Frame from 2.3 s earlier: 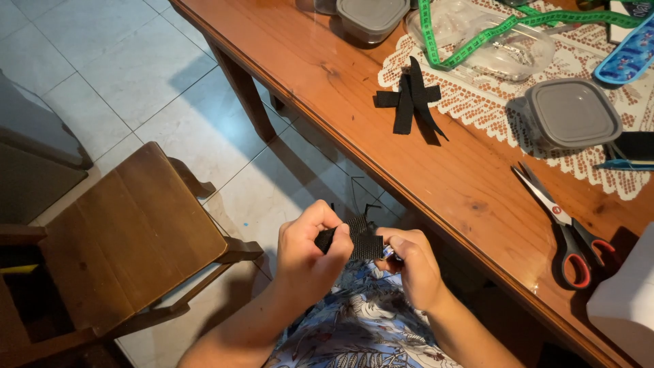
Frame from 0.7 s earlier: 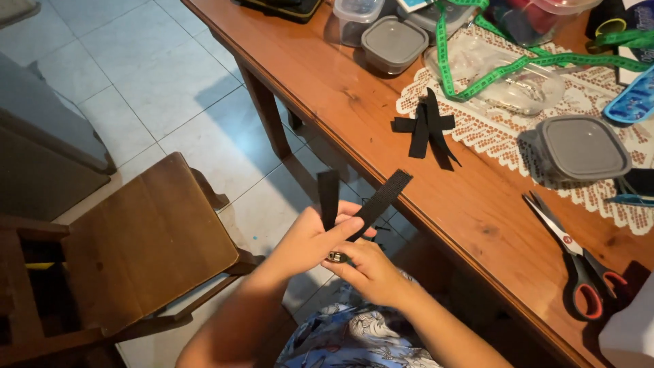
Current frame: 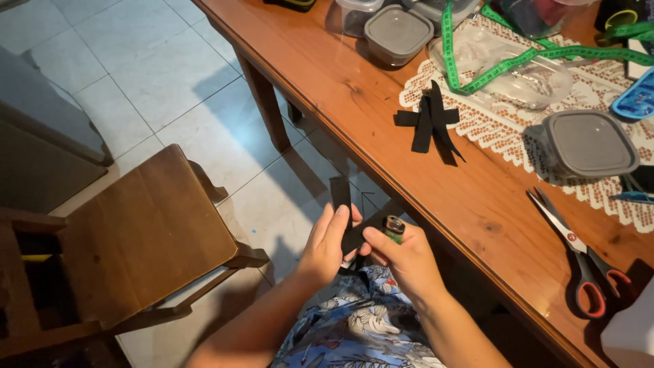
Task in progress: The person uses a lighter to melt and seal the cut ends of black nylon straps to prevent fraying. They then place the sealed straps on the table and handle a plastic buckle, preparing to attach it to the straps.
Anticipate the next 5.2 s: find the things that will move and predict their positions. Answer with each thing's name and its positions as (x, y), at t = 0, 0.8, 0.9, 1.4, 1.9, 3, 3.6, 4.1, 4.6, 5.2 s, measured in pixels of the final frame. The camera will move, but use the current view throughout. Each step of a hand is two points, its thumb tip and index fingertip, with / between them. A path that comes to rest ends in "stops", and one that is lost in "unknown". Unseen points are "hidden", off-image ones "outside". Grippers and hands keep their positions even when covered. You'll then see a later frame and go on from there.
green lighter: (393, 229) (388, 226) (385, 243) (371, 251) (371, 252) (378, 266) (378, 273) (377, 274) (355, 251) (472, 88)
pair of long black nylon straps: (347, 227) (343, 260) (343, 267) (337, 269) (339, 269) (335, 258) (334, 256) (334, 254) (323, 207) (374, 73)
left hand: (340, 208)/(360, 222) (346, 248)/(322, 274) (345, 253)/(315, 273) (342, 256)/(355, 281) (342, 256)/(351, 283) (334, 243)/(311, 273) (332, 237)/(314, 267) (332, 235)/(313, 267) (310, 182)/(316, 236) (299, 22)/(324, 24)
right hand: (364, 229)/(369, 245) (387, 234)/(374, 219) (391, 228)/(368, 245) (373, 238)/(364, 262) (371, 235)/(364, 265) (380, 250)/(365, 277) (378, 258)/(369, 289) (378, 259)/(369, 290) (326, 293)/(347, 257) (455, 122)/(477, 99)

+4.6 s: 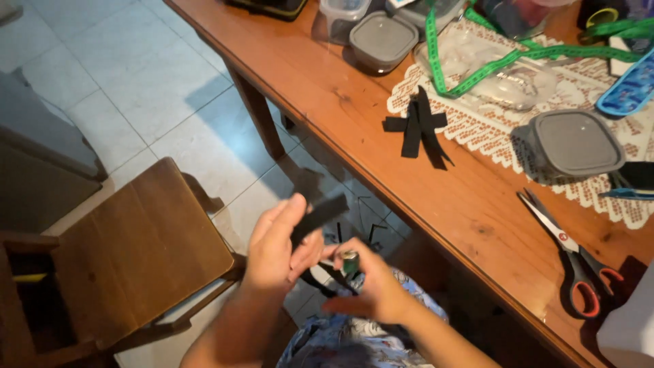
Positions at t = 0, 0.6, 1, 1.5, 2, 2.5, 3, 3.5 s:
green lighter: (350, 263) (458, 96) (546, 40) (523, 77) outside outside outside outside
pair of long black nylon straps: (312, 227) (360, 87) (407, 99) (408, 65) stops
small clear plastic tray: (490, 72) (490, 72) (490, 72) (506, 69) outside outside outside outside
green measuring tape: (488, 70) (488, 70) (488, 70) (495, 64) (486, 29) (486, 31) (502, 15) (497, 26)
square container with gray lid: (576, 142) (576, 142) (576, 142) (576, 142) (576, 142) (576, 142) (576, 142) (587, 152)
left hand: (301, 197)/(309, 252) (285, 37)/(311, 38) (375, 86)/(362, 59) (470, 99)/(469, 82) (455, 45)/(454, 19) (456, 39)/(462, 25) (473, 44)/(457, 50) (583, 191)/(619, 145)
right hand: (323, 307)/(343, 269) (444, 130)/(464, 106) (525, 69)/(548, 55) (508, 103)/(542, 51) outside outside (502, 121)/(517, 113) outside

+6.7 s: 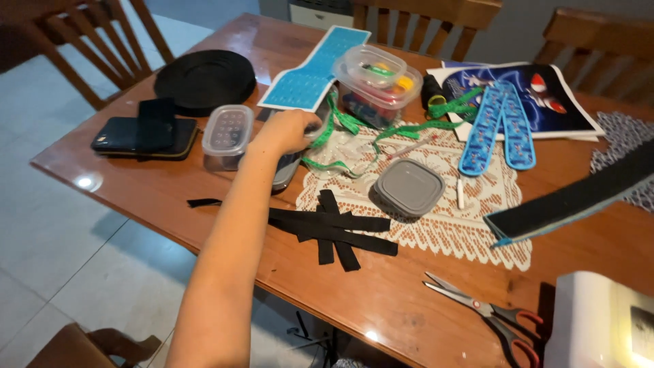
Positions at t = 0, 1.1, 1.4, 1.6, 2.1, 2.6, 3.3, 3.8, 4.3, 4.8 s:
oblong container with dimpled translucent lid: (312, 114) (312, 112) (315, 112) (314, 110) (321, 105) (325, 99) (329, 100) (328, 96) (308, 99) (310, 97)
black plastic buckle: hidden hidden hidden hidden hidden hidden hidden hidden (366, 149) (426, 288)
black plastic buckle: hidden hidden hidden hidden hidden hidden hidden hidden (379, 154) (450, 291)
left hand: (306, 138)/(321, 123) (324, 140)/(322, 132) (325, 150)/(323, 132) (323, 130)/(321, 126) (319, 112)/(318, 106) (320, 112)/(320, 107) (321, 109)/(321, 105) (322, 112)/(319, 105) (312, 131)/(313, 120) (318, 133)/(318, 107)
right hand: (538, 361)/(536, 327) (327, 137)/(332, 119) (336, 132)/(329, 128) (336, 126)/(330, 129) (329, 129)/(331, 121) (308, 142)/(321, 135) (320, 139)/(317, 135) (330, 136)/(316, 121) (360, 156)/(365, 168) (443, 290)/(456, 283)

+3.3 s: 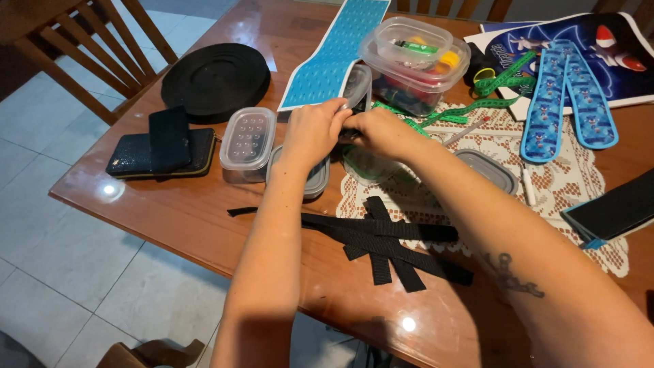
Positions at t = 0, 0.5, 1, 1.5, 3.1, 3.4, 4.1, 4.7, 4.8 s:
pair of long black nylon straps: (337, 229) (337, 229) (337, 229) (337, 229) (337, 229) (337, 229) (337, 229) (331, 252) (332, 261)
bunch of short black strap pieces: (389, 247) (389, 247) (389, 247) (389, 247) (389, 247) (389, 247) (389, 247) (414, 244) (414, 246)
single short black nylon strap: (380, 264) (380, 264) (380, 264) (380, 264) (380, 264) (380, 264) (391, 310) (397, 318) (397, 318)
oblong container with dimpled translucent lid: (353, 94) (352, 89) (329, 94) (337, 94) (321, 106) stops
black plastic buckle: hidden hidden (411, 155) (495, 311) (489, 307) stops
black plastic buckle: hidden hidden (432, 163) (531, 317) (545, 358) stops
blue cartoon-print padded strap: (590, 99) (590, 99) (590, 99) (590, 99) hidden outside outside outside outside
left hand: (348, 110)/(346, 103) (349, 112)/(344, 103) (336, 132)/(336, 120) (345, 135)/(341, 106) (47, 269)/(28, 240) outside (325, 339)/(328, 322) (364, 361)/(373, 325) (361, 366)/(372, 326)
right hand: (347, 143)/(344, 138) (360, 139)/(342, 123) (408, 169)/(415, 183) (521, 321)/(534, 308) outside (457, 334)/(459, 324) (401, 365)/(402, 333) (416, 277)/(414, 265) (417, 272)/(421, 261)

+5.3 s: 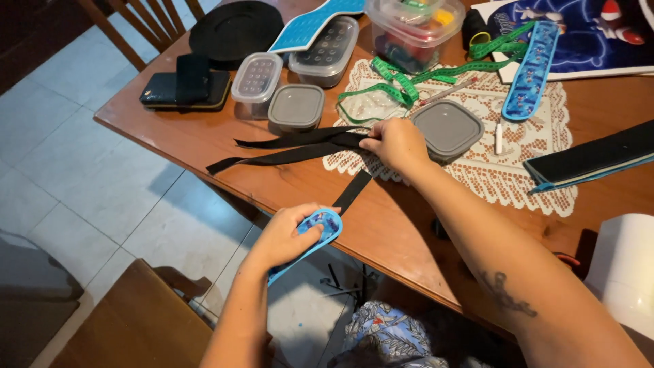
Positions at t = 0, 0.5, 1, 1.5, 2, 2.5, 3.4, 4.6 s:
bunch of short black strap pieces: (370, 143) (391, 139) stops
single short black nylon strap: (353, 191) (360, 203) (423, 246) (533, 321) (535, 332) (556, 332) (550, 319) (565, 323)
black plastic buckle: (482, 265) (482, 265) (482, 265) (482, 265) (502, 269) (533, 310) (511, 310) (512, 297)
blue cartoon-print padded strap: (301, 245) (291, 249) (330, 270) (334, 195) (357, 194) stops
left hand: (325, 229)/(330, 223) (297, 207)/(303, 204) (335, 232)/(340, 225) (461, 230)/(458, 212) (491, 265)/(494, 263) (537, 331)/(544, 313) (515, 302)/(504, 305) (514, 309)/(525, 301)
right hand: (364, 144)/(371, 142) (333, 272)/(331, 224) (436, 231)/(432, 225) (553, 315)/(555, 307) (540, 328)/(541, 320) (577, 347)/(563, 341) (526, 322)/(532, 323) (529, 310)/(533, 319)

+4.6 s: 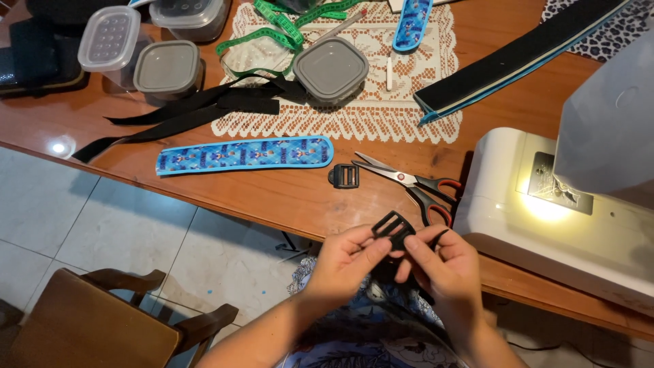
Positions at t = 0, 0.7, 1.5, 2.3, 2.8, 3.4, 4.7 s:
single short black nylon strap: (434, 245) (457, 266) (454, 277) (416, 290) (407, 281) (396, 264) (401, 262)
black plastic buckle: (393, 231) (375, 223) (386, 238) (390, 243) (398, 248) (396, 252) (377, 264)
left hand: (387, 243)/(401, 233) (369, 229)/(377, 212) (382, 247)/(393, 227) (382, 257)/(396, 230) (391, 270)/(403, 244) (380, 260)/(392, 242) (393, 258)/(391, 263)
right hand: (407, 240)/(412, 248) (468, 253)/(457, 233) (428, 275)/(428, 252) (403, 271)/(394, 250) (404, 273)/(399, 254) (409, 277)/(420, 297) (375, 292)/(410, 245)

